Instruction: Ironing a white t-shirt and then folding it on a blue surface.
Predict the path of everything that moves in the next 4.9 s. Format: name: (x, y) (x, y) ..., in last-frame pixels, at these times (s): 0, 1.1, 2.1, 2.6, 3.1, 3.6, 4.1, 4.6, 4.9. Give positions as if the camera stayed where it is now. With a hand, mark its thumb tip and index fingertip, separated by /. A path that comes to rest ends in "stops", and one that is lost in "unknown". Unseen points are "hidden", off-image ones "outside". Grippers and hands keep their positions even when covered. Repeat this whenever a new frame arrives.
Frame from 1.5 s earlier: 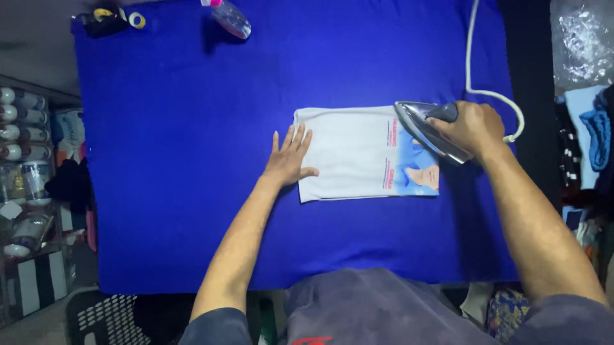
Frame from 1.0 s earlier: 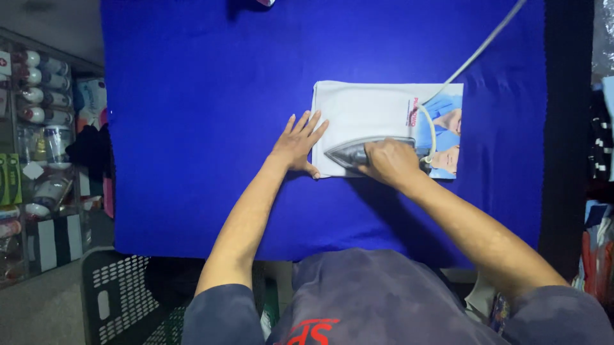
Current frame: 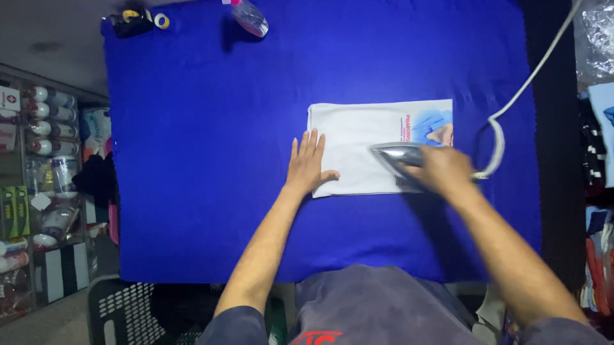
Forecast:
grey corded clothes iron: (414, 163) (533, 71) (517, 98) (517, 98) (517, 98) (517, 98) (473, 66) (335, 143) (337, 124)
folded white printed t-shirt: (380, 149) (380, 149) (378, 152) (373, 151) (370, 140) (370, 146) stops
left hand: (338, 177)/(322, 135) (356, 157)/(335, 132) (444, 149)/(433, 137) (361, 157)/(361, 137) (294, 164)/(291, 137) (320, 179)/(301, 166) (317, 185)/(304, 179) (319, 194)/(308, 189) (318, 196)/(307, 192)
right hand: (402, 167)/(423, 156) (538, 89)/(571, 89) (411, 208)/(410, 208) (353, 171)/(354, 149) (379, 149)/(384, 130) (466, 152)/(486, 138) (486, 91)/(495, 80) (324, 158)/(335, 142) (320, 128)/(335, 112)

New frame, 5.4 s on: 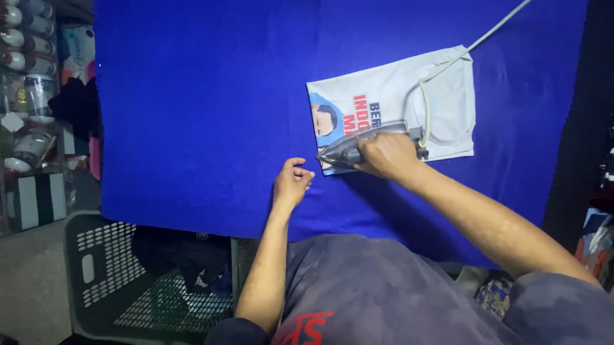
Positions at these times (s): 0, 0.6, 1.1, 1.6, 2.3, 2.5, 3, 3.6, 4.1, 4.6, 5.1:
grey corded clothes iron: (369, 149) (397, 155) (445, 145) (475, 110) (487, 101) (514, 118) (393, 130) (515, 101) (545, 36) (533, 42) (533, 42)
folded white printed t-shirt: (391, 113) (396, 118) (397, 116) (397, 116) (397, 116) (397, 116) (397, 116) (397, 116) (397, 116) (396, 118) (397, 124)
left hand: (314, 174)/(304, 162) (329, 169)/(319, 161) (333, 154)/(321, 147) (360, 145)/(346, 114) (359, 145)/(345, 115) (360, 145)/(345, 116) (352, 141)/(335, 112) (345, 139)/(334, 112) (340, 140)/(323, 112) (332, 140)/(314, 134) (339, 148)/(339, 144)
right hand: (357, 170)/(371, 156) (379, 169)/(397, 160) (438, 158)/(461, 142) (470, 103)/(499, 105) (478, 89)/(508, 89) (503, 108)/(533, 112) (388, 131)/(411, 124) (512, 83)/(539, 91) (550, 49)/(564, 52) (496, 123)/(509, 118) (350, 205)/(347, 204)

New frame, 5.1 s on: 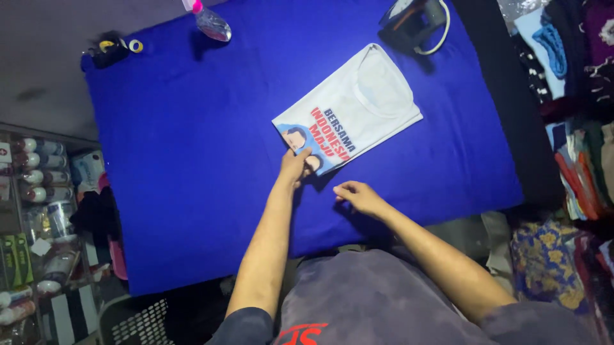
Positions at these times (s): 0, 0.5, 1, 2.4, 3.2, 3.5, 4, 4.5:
folded white printed t-shirt: (349, 113) (349, 136) (354, 155) outside outside outside outside outside
left hand: (310, 148)/(309, 147) (331, 187)/(330, 185) (345, 220)/(348, 212) outside outside outside outside outside
right hand: (336, 189)/(336, 192) (340, 193)/(335, 196) (365, 202)/(364, 200) outside outside outside outside outside

